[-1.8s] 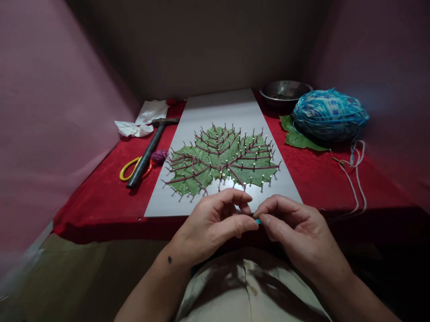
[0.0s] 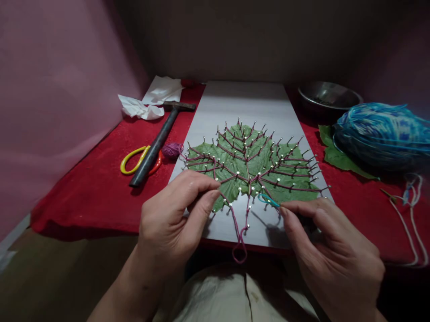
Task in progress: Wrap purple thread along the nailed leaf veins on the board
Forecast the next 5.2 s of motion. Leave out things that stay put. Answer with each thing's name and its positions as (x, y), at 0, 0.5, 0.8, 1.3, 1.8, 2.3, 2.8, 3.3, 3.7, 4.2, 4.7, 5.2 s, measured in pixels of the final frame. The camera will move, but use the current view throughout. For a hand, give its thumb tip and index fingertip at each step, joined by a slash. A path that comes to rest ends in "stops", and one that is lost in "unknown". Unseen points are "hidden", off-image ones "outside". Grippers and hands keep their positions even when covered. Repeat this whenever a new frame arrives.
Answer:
blue yarn strand: (271, 201) (275, 199) (297, 204) (275, 203) (259, 192) (261, 195) (257, 199) (257, 208) (259, 199) (258, 198) (258, 204) (260, 209)
left hand: (213, 195)/(224, 194) (226, 190)/(236, 186) (234, 194)/(241, 188) (228, 192)/(238, 184) (235, 189)/(242, 184) (251, 189)/(246, 193) (255, 189)/(251, 194) (253, 184)/(255, 190) (251, 187)/(251, 196) (259, 183)/(248, 193) (254, 180)/(250, 191) (255, 185)/(248, 193)
right hand: (286, 213)/(283, 210) (292, 211)/(289, 206) (313, 218)/(310, 216) (290, 220)/(287, 213) (270, 199)/(269, 202) (268, 199)/(268, 206) (263, 205)/(261, 212) (269, 219)/(265, 221) (266, 209)/(265, 211) (262, 205)/(259, 210) (269, 214)/(262, 219) (272, 221)/(265, 226)

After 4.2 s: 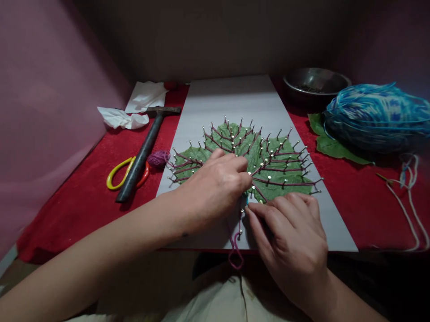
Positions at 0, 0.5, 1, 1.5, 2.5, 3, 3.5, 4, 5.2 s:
blue yarn strand: (249, 200) (250, 207) (252, 212) (255, 219) (265, 233) (279, 255) outside (308, 321) outside
left hand: (248, 184)/(238, 196) (243, 181)/(242, 194) (245, 186)/(240, 196) (242, 187)/(241, 195) (234, 185)/(243, 178) (235, 235)/(250, 226) outside outside outside
right hand: (253, 209)/(250, 214) (261, 216)/(255, 222) (265, 224)/(259, 229) (270, 237)/(267, 243) (287, 261)/(280, 263) (307, 285)/(295, 284) outside outside outside

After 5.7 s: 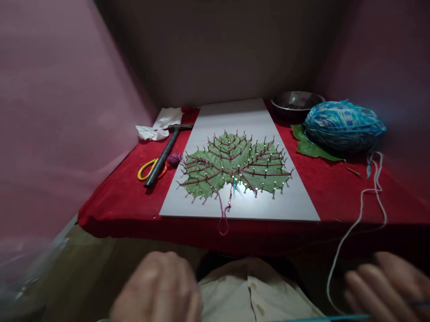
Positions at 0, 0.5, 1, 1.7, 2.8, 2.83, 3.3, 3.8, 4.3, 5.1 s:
blue yarn strand: (339, 318) (289, 238) (264, 199) (261, 201) (262, 202) (261, 202) (262, 202) (264, 203) (279, 216) (282, 196)
short knotted blue yarn scrap: (234, 187) (234, 187) (234, 186) (234, 185) (235, 184) (235, 184) (230, 178) (189, 227) hidden hidden
left hand: (206, 286)/(190, 321) (228, 173)/(231, 176) (230, 176)/(230, 183) (223, 176)/(228, 180) (227, 178)/(232, 182) (227, 179)/(231, 182) (223, 175)/(227, 178) (185, 215)/(183, 227) unknown

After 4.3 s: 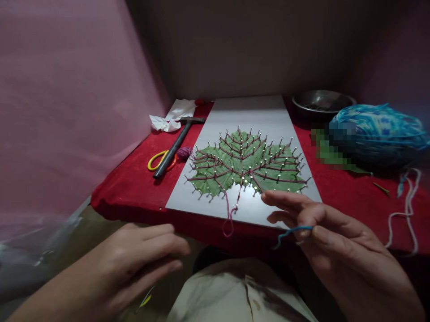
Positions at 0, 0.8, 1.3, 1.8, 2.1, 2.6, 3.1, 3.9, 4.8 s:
blue yarn strand: (294, 231) (299, 207) (273, 223) (270, 212) (269, 204) (285, 211) (287, 218) (290, 231) (290, 236)
right hand: (305, 228)/(302, 236) (374, 200)/(364, 194) (283, 231)/(274, 235) (282, 226)/(270, 217) (290, 226)/(277, 217) (289, 216)/(280, 224) (279, 231)/(276, 245) (294, 234)/(290, 242) (283, 241)/(284, 244)

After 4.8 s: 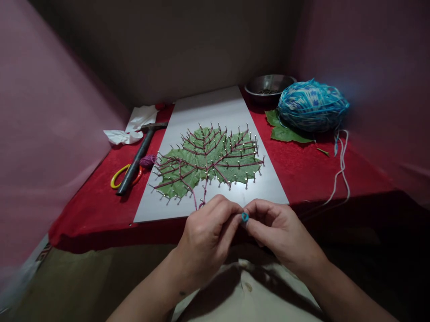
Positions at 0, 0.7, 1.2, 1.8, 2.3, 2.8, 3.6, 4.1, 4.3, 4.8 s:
blue yarn strand: (245, 216) (241, 218) (243, 217) (247, 205) (246, 208) (248, 208) (246, 207) stops
left hand: (237, 214)/(244, 219) (236, 215)/(242, 227) (242, 214)/(245, 223) (240, 216)/(243, 211) (237, 214)/(243, 213) (236, 220)/(243, 221) (238, 214)/(243, 205) (239, 211)/(242, 213) (241, 214)/(245, 214) (239, 211)/(240, 217)
right hand: (239, 223)/(242, 225) (245, 217)/(238, 216) (243, 216)/(243, 220) (242, 203)/(246, 206) (241, 206)/(245, 208) (248, 209)/(248, 208) (245, 209)/(246, 207) (243, 210)/(246, 208) (242, 209)/(246, 208) (242, 213)/(246, 214)

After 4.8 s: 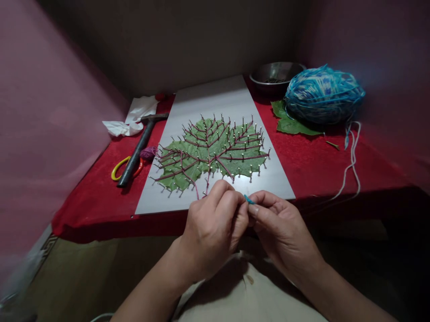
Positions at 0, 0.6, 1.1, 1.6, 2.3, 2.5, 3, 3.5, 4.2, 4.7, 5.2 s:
blue yarn strand: (249, 199) (250, 198) (252, 204) (253, 205) (255, 210) (257, 212) (250, 223) (237, 219) (215, 219) (206, 225) (211, 213)
left hand: (244, 204)/(244, 210) (241, 211)/(249, 206) (244, 218)/(252, 205) (249, 222)/(253, 212) (242, 236)/(245, 240) (247, 241)/(252, 246) (239, 211)/(236, 209) (230, 205)/(228, 202) (209, 198)/(208, 191) (205, 200)/(204, 192) (205, 199)/(208, 187)
right hand: (247, 207)/(250, 207) (248, 204)/(249, 204) (259, 195)/(254, 206) (255, 193)/(254, 200) (258, 190)/(257, 197) (258, 191)/(257, 198) (246, 200)/(244, 214) (236, 207)/(231, 212) (214, 211)/(211, 216) (208, 220)/(213, 230) (210, 210)/(216, 221)

